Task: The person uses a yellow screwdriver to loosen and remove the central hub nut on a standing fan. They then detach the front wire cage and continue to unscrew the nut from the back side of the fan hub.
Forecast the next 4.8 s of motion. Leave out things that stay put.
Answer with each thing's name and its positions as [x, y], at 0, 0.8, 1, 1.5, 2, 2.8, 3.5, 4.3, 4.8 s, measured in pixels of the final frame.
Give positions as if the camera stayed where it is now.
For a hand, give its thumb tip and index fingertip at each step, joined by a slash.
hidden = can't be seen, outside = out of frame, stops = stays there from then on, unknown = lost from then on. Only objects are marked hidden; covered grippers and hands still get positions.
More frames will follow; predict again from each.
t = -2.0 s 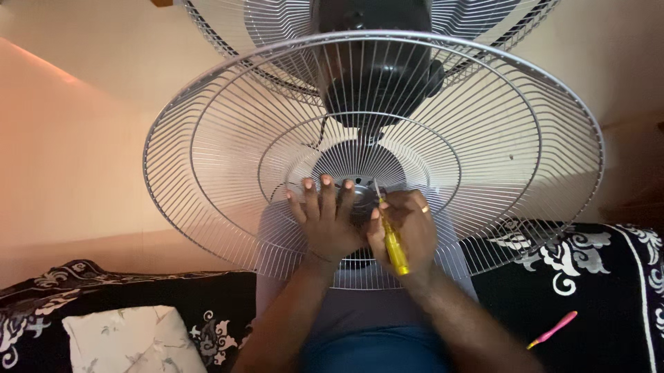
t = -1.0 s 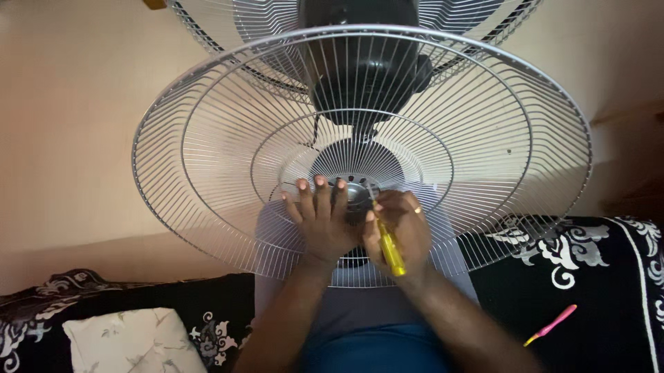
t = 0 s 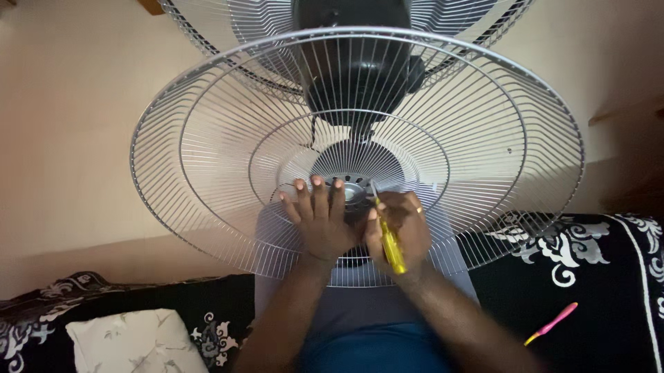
yellow screwdriver: [388, 237] [395, 237] [394, 237] [394, 233] [392, 236] [396, 235] [398, 239] [403, 236] [419, 227]
right hand: [369, 208]/[376, 207] [380, 209]/[388, 204] [377, 210]/[388, 204] [378, 208]/[385, 201] [375, 209]/[384, 203] [378, 209]/[384, 204] [380, 213]/[388, 205] [389, 217]/[393, 207] [396, 206]/[399, 209]

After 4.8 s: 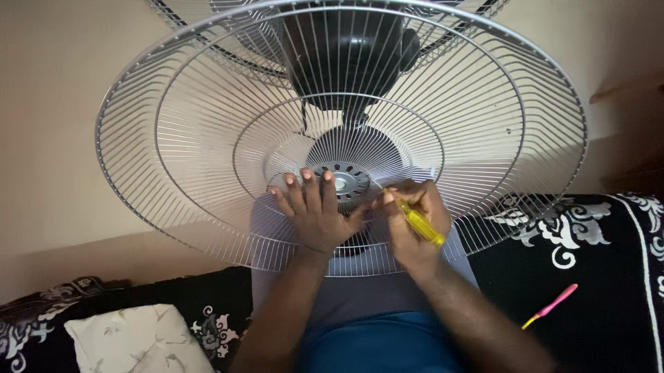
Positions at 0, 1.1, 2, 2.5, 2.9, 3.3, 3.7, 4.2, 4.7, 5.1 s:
right hand: [389, 197]/[393, 199] [393, 197]/[400, 201] [399, 198]/[404, 200] [392, 202]/[396, 203] [395, 202]/[402, 203] [398, 201]/[406, 204] [398, 201]/[402, 201] [396, 202]/[399, 202] [392, 202]/[399, 209] [397, 198]/[401, 203]

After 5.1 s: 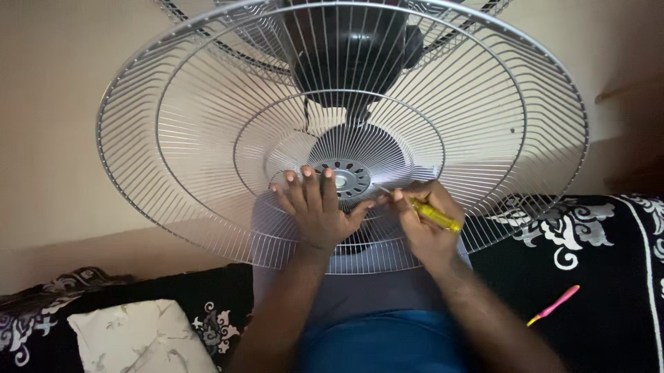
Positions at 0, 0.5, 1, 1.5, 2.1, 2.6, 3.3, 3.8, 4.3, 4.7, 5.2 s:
yellow screwdriver: [422, 210] [422, 217] [420, 221] [419, 220] [415, 221] [418, 220] [414, 223] [413, 221] [414, 220] [415, 217] [410, 222]
right hand: [398, 197]/[402, 202] [400, 205]/[397, 202] [397, 205]/[393, 200] [393, 208]/[390, 200] [391, 203]/[388, 198] [392, 208]/[388, 203] [388, 207]/[385, 204] [391, 206]/[387, 202] [388, 207]/[386, 202] [387, 207]/[384, 199] [383, 209]/[380, 201]

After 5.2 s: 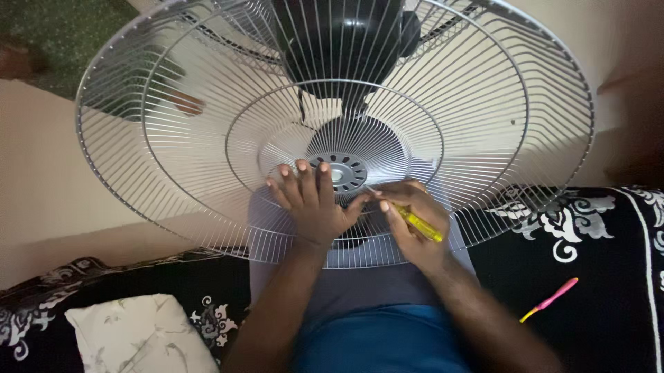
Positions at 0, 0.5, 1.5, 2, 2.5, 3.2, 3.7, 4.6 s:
yellow screwdriver: [409, 218] [407, 218] [406, 226] [405, 221] [403, 231] [402, 228] [402, 233] [399, 228]
right hand: [381, 204]/[378, 197] [380, 206]/[375, 198] [378, 209]/[375, 201] [379, 208]/[375, 197] [377, 216]/[383, 211] [376, 213]/[378, 202] stops

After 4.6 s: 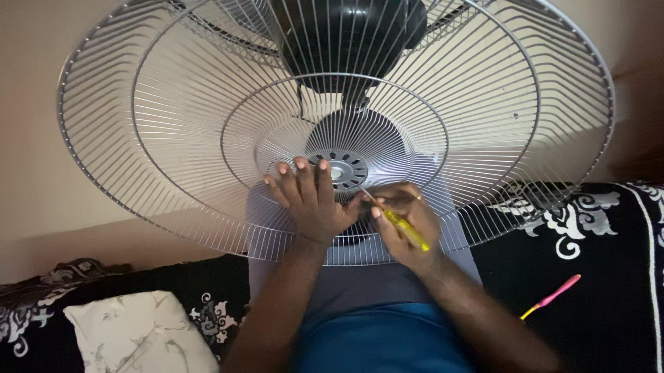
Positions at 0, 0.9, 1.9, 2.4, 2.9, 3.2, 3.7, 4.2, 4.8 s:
yellow screwdriver: [399, 223] [407, 228] [402, 228] [401, 225] [399, 226] [436, 219] [432, 218] [398, 234] [390, 233]
left hand: [365, 194]/[321, 160] [366, 195]/[322, 161] [366, 195]/[323, 162] [367, 194]/[324, 161] [367, 194]/[324, 161] [372, 195]/[325, 163] [378, 199]/[324, 166] [372, 200]/[322, 167] [372, 199]/[324, 165]
right hand: [373, 209]/[381, 201] [379, 209]/[384, 201] [374, 209]/[381, 204] [375, 207]/[380, 201] [374, 207]/[380, 203] [413, 201]/[424, 202] [412, 205]/[415, 197] [373, 220]/[381, 216] [368, 218]/[374, 214]

